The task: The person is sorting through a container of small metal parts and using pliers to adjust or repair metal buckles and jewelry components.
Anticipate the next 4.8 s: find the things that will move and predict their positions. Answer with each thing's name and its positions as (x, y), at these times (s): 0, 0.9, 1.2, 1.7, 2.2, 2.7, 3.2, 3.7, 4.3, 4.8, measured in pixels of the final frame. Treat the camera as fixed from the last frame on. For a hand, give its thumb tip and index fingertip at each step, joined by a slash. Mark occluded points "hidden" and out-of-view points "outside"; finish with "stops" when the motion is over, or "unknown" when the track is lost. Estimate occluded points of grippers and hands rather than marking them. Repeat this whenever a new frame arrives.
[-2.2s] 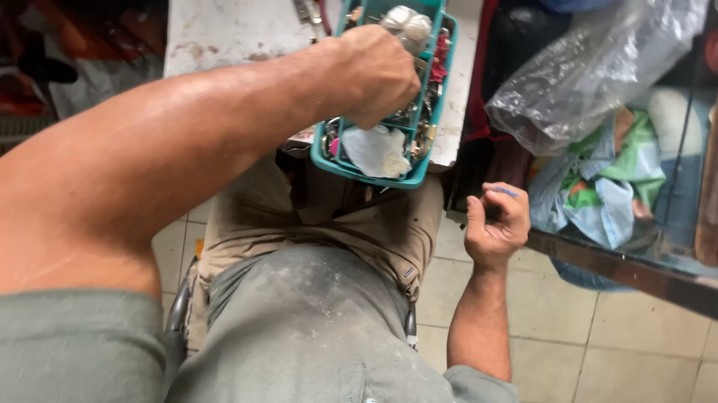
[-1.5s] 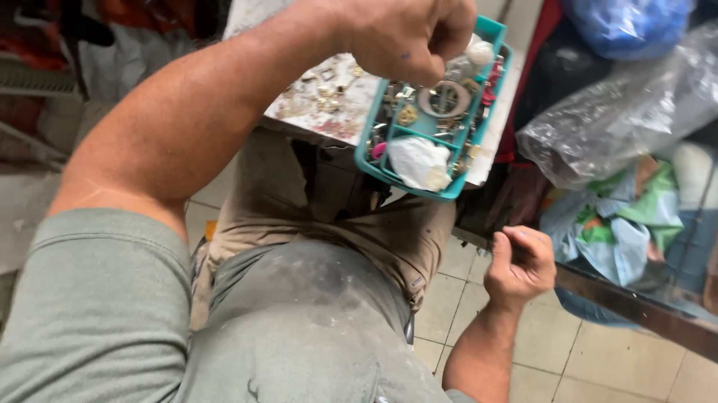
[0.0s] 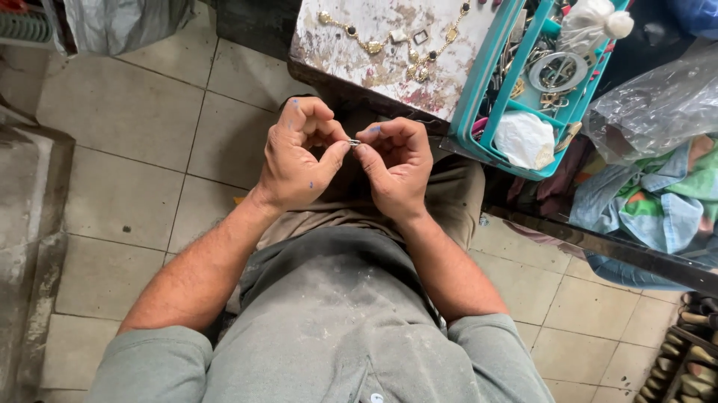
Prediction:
small silver metal link: (355, 142) (357, 77) (353, 81) (350, 88) (325, 113) (300, 139) (257, 165) (272, 154) (318, 154) (379, 154)
yellow-handled needle-nose pliers: hidden hidden hidden hidden hidden outside outside outside (676, 56) (404, 207)
left hand: (347, 144)/(332, 117) (345, 78)/(325, 57) (341, 84)/(323, 60) (339, 89)/(327, 65) (313, 111)/(313, 104) (287, 138)/(299, 139) (243, 171)/(255, 167) (266, 149)/(269, 145) (312, 153)/(315, 149) (371, 151)/(378, 151)
right hand: (360, 145)/(384, 129) (421, 45)/(438, 13) (430, 46)/(426, 22) (428, 39)/(422, 24) (417, 86)/(425, 71) (472, 3)/outside outside outside (608, 131)/(638, 97) (403, 242)/(401, 227)

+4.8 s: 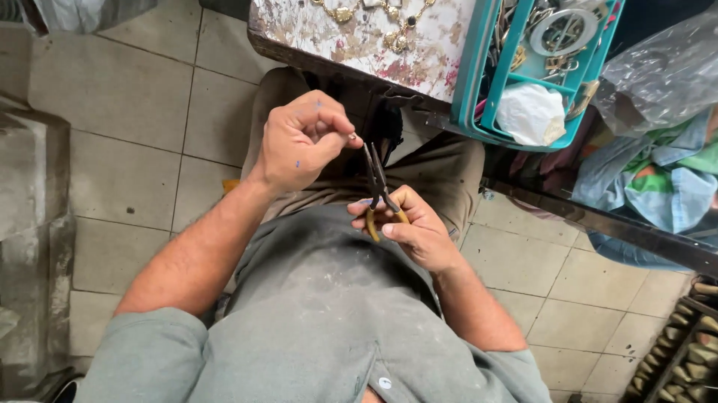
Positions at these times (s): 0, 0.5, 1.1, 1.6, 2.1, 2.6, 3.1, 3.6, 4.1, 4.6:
small silver metal link: (352, 137) (350, 141) (351, 151) (346, 150) (346, 167) (351, 169) (359, 195) (360, 204) (384, 167) (420, 193)
yellow-handled needle-nose pliers: (381, 193) (372, 196) (370, 198) (373, 199) (374, 213) (379, 220) (379, 236) (380, 240) (408, 221) (437, 232)
left hand: (345, 133)/(350, 133) (346, 139)/(351, 128) (331, 135)/(356, 149) (343, 148)/(351, 148) (351, 167)/(349, 163) (357, 174)/(364, 164) (361, 185)/(365, 190) (361, 196)/(366, 197) (370, 66)/(392, 70) outside
right hand: (382, 229)/(380, 213) (384, 234)/(383, 219) (381, 234)/(382, 219) (382, 235)/(378, 213) (374, 230)/(362, 230) (380, 243)/(367, 242) (379, 257)/(366, 259) (380, 257)/(370, 263) (403, 240)/(389, 238) (433, 246)/(419, 244)

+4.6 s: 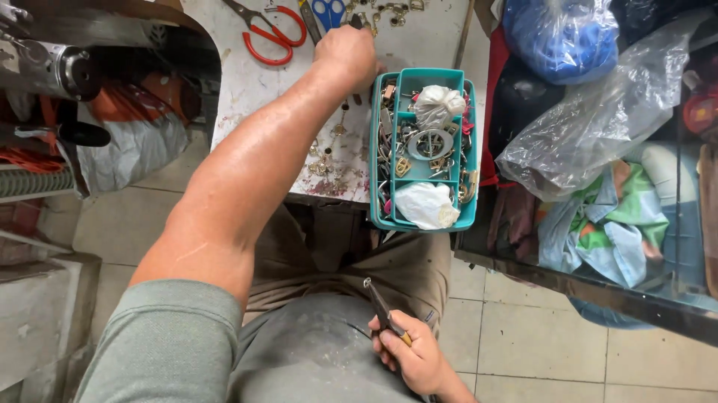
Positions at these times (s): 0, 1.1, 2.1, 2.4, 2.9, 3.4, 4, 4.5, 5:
small silver metal link: (367, 282) (330, 238) (314, 228) (313, 229) (314, 229) (317, 230) (316, 233) (320, 235) (322, 238)
yellow-handled needle-nose pliers: (385, 318) (351, 272) (337, 264) (338, 266) (340, 265) (341, 266) (341, 267) stops
red-handled pliers: (357, 25) (266, 239) (286, 258) (287, 258) (289, 258) (296, 256) (298, 259) (301, 262) (303, 262)
left hand: (384, 66)/(362, 51) (266, 282)/(285, 230) (275, 292)/(297, 242) (276, 291)/(299, 243) (288, 282)/(305, 244) (293, 282)/(300, 244) (294, 286)/(302, 248) (297, 289)/(306, 250) (299, 289)/(303, 248)
right hand: (385, 332)/(373, 332) (349, 291)/(342, 280) (336, 280)/(333, 267) (334, 281)/(333, 267) (336, 279)/(338, 264) (337, 284)/(335, 272) (339, 287)/(336, 276) (338, 292)/(338, 281) (331, 300)/(331, 288)

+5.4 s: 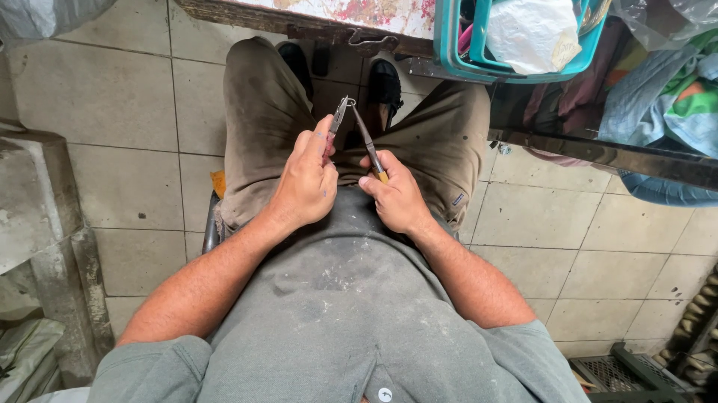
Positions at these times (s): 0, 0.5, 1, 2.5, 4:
small silver metal link: (349, 102) (348, 102) (343, 103) (285, 107) (290, 111)
yellow-handled needle-nose pliers: (370, 148) (366, 148) (364, 147) (314, 127) (320, 131)
red-handled pliers: (332, 132) (332, 132) (329, 133) (277, 138) (283, 143)
left hand: (324, 165)/(329, 116) (327, 159)/(329, 114) (325, 162)/(329, 117) (282, 159)/(289, 152) (288, 156)/(288, 129)
right hand: (363, 181)/(361, 166) (361, 184)/(356, 164) (363, 176)/(358, 162) (332, 147)/(328, 143) (334, 152)/(338, 154)

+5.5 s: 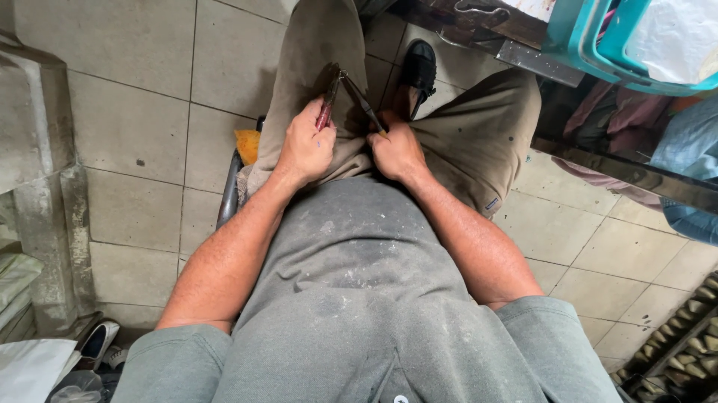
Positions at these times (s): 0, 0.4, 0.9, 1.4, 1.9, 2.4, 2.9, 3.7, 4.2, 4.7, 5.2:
small silver metal link: (341, 74) (345, 77) (347, 80) (353, 77) (351, 70) (337, 55) (337, 64) (333, 75) stops
yellow-handled needle-nose pliers: (366, 106) (369, 106) (374, 107) (378, 110) (556, 58) (398, 121) (368, 110) (364, 117) (361, 116) (361, 113) (357, 104)
left hand: (330, 127)/(334, 125) (328, 132)/(333, 125) (327, 135)/(335, 123) (327, 129)/(331, 129) (319, 149)/(345, 110) (315, 139)/(334, 107) (314, 137)/(321, 92) (317, 132)/(315, 100) (317, 132)/(316, 102) (319, 130)/(320, 104) (319, 132)/(324, 120)
right hand: (371, 133)/(372, 133) (378, 128)/(379, 124) (381, 125)/(383, 120) (382, 140)/(377, 128) (534, 111)/(553, 53) (412, 159)/(396, 118) (397, 154)/(362, 96) (384, 151)/(363, 101) (386, 149)/(366, 106) (359, 140)/(354, 115) (364, 128)/(366, 118)

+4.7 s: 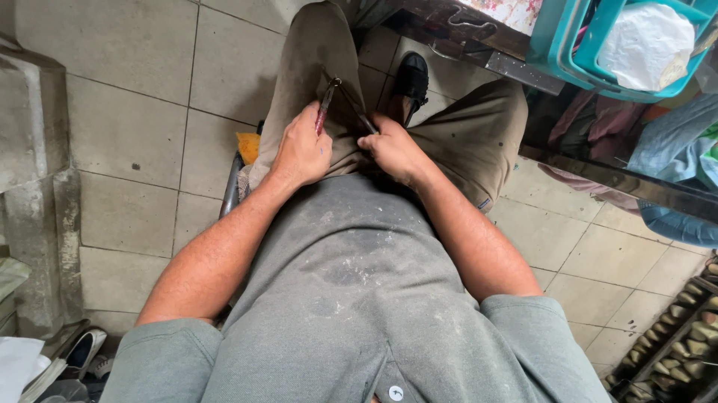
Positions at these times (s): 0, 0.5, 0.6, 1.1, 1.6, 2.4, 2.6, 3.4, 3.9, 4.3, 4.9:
small silver metal link: (337, 82) (333, 80) (333, 81) (337, 83) (347, 43) outside outside (471, 109) (443, 122) (440, 148) (441, 151)
yellow-handled needle-nose pliers: (362, 116) (358, 108) (359, 108) (365, 105) (412, 129) outside stops
red-handled pliers: (322, 112) (320, 113) (320, 114) (321, 113) (321, 111) outside outside outside outside outside hidden
left hand: (321, 132)/(322, 108) (321, 134)/(326, 123) (323, 133)/(328, 120) (320, 135)/(326, 124) (322, 138)/(326, 148) (331, 39)/outside outside outside outside outside outside
right hand: (359, 141)/(354, 118) (364, 131)/(366, 122) (366, 129)/(367, 121) (374, 126)/(375, 119) (413, 167)/(401, 141) outside outside (478, 111)/(477, 108) (448, 124)/(447, 123) (451, 148)/(446, 152) (444, 150)/(444, 152)

